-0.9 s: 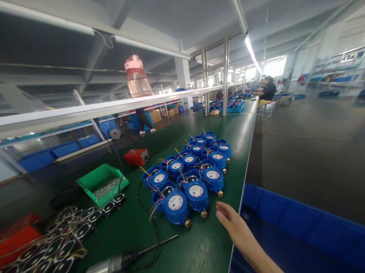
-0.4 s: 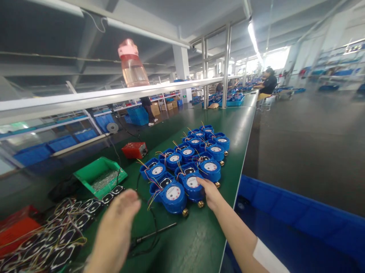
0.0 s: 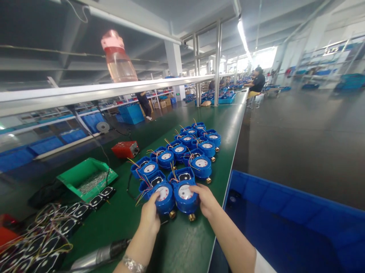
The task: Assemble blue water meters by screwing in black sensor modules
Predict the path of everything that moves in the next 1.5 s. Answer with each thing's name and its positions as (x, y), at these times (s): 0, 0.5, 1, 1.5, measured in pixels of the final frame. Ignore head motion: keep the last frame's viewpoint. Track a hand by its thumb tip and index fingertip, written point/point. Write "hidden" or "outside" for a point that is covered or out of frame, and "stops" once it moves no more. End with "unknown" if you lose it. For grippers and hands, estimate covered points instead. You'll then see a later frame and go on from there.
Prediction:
blue water meter: (161, 196) (166, 216) (291, 215) (266, 228)
blue water meter: (185, 193) (200, 220) (349, 249) (290, 244)
left hand: (161, 191)/(160, 190) (168, 213)/(165, 207) (295, 214)/(275, 201) (267, 226)/(263, 224)
right hand: (188, 186)/(186, 184) (209, 216)/(204, 208) (359, 248)/(337, 239) (293, 243)/(290, 244)

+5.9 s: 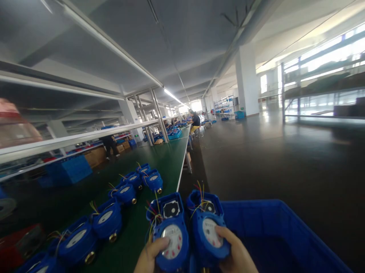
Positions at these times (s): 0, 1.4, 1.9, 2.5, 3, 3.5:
blue water meter: hidden (249, 255) (247, 244) stops
blue water meter: (209, 229) (264, 259) (260, 245) stops
blue water meter: (41, 266) (41, 266) (41, 266) (41, 266) (41, 266) outside
blue water meter: (76, 242) (76, 242) (76, 242) (76, 242) (76, 242) (96, 232)
right hand: (214, 225)/(206, 222) (267, 261)/(266, 258) (266, 256)/(271, 259) outside (180, 244)/(183, 239) (69, 240)/(81, 224)

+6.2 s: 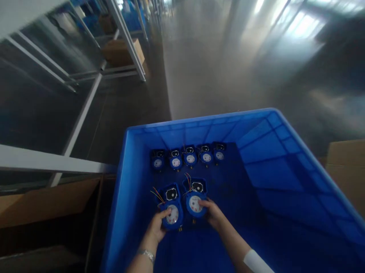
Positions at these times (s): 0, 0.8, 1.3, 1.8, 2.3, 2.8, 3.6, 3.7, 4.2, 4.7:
blue water meter: (171, 211) (161, 188) (161, 189) (161, 189) hidden hidden hidden hidden hidden hidden
blue water meter: (196, 201) (176, 187) (178, 195) hidden hidden hidden hidden hidden hidden hidden
left hand: (172, 209)/(173, 206) (158, 185)/(159, 185) (189, 234)/(185, 226) unknown
right hand: (198, 201)/(196, 196) (179, 183)/(178, 183) (203, 216)/(203, 215) unknown

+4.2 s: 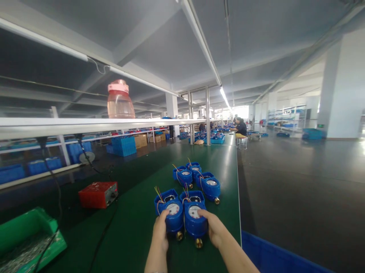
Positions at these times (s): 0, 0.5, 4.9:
blue water meter: (171, 212) (194, 263) hidden
blue water meter: (194, 215) outside hidden
left hand: (169, 208)/(168, 210) (191, 257)/(191, 259) (183, 174)/(183, 176)
right hand: (198, 209)/(195, 211) outside (214, 182)/(211, 185)

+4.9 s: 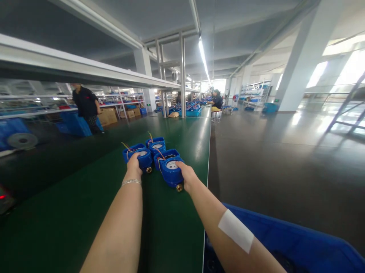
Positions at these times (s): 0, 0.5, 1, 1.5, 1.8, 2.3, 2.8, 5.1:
blue water meter: (140, 157) (139, 195) (234, 254) outside outside outside outside hidden
blue water meter: (172, 168) (174, 194) outside outside outside outside outside outside
left hand: (138, 153)/(139, 155) (135, 190)/(135, 186) unknown
right hand: (177, 160)/(175, 164) (179, 190)/(179, 189) outside outside outside outside outside unknown

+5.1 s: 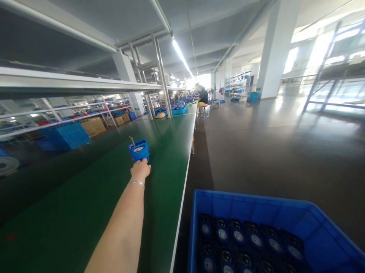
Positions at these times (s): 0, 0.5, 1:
blue water meter: (139, 152) (120, 209) hidden
left hand: (151, 176)/(149, 171) outside/(130, 242) unknown

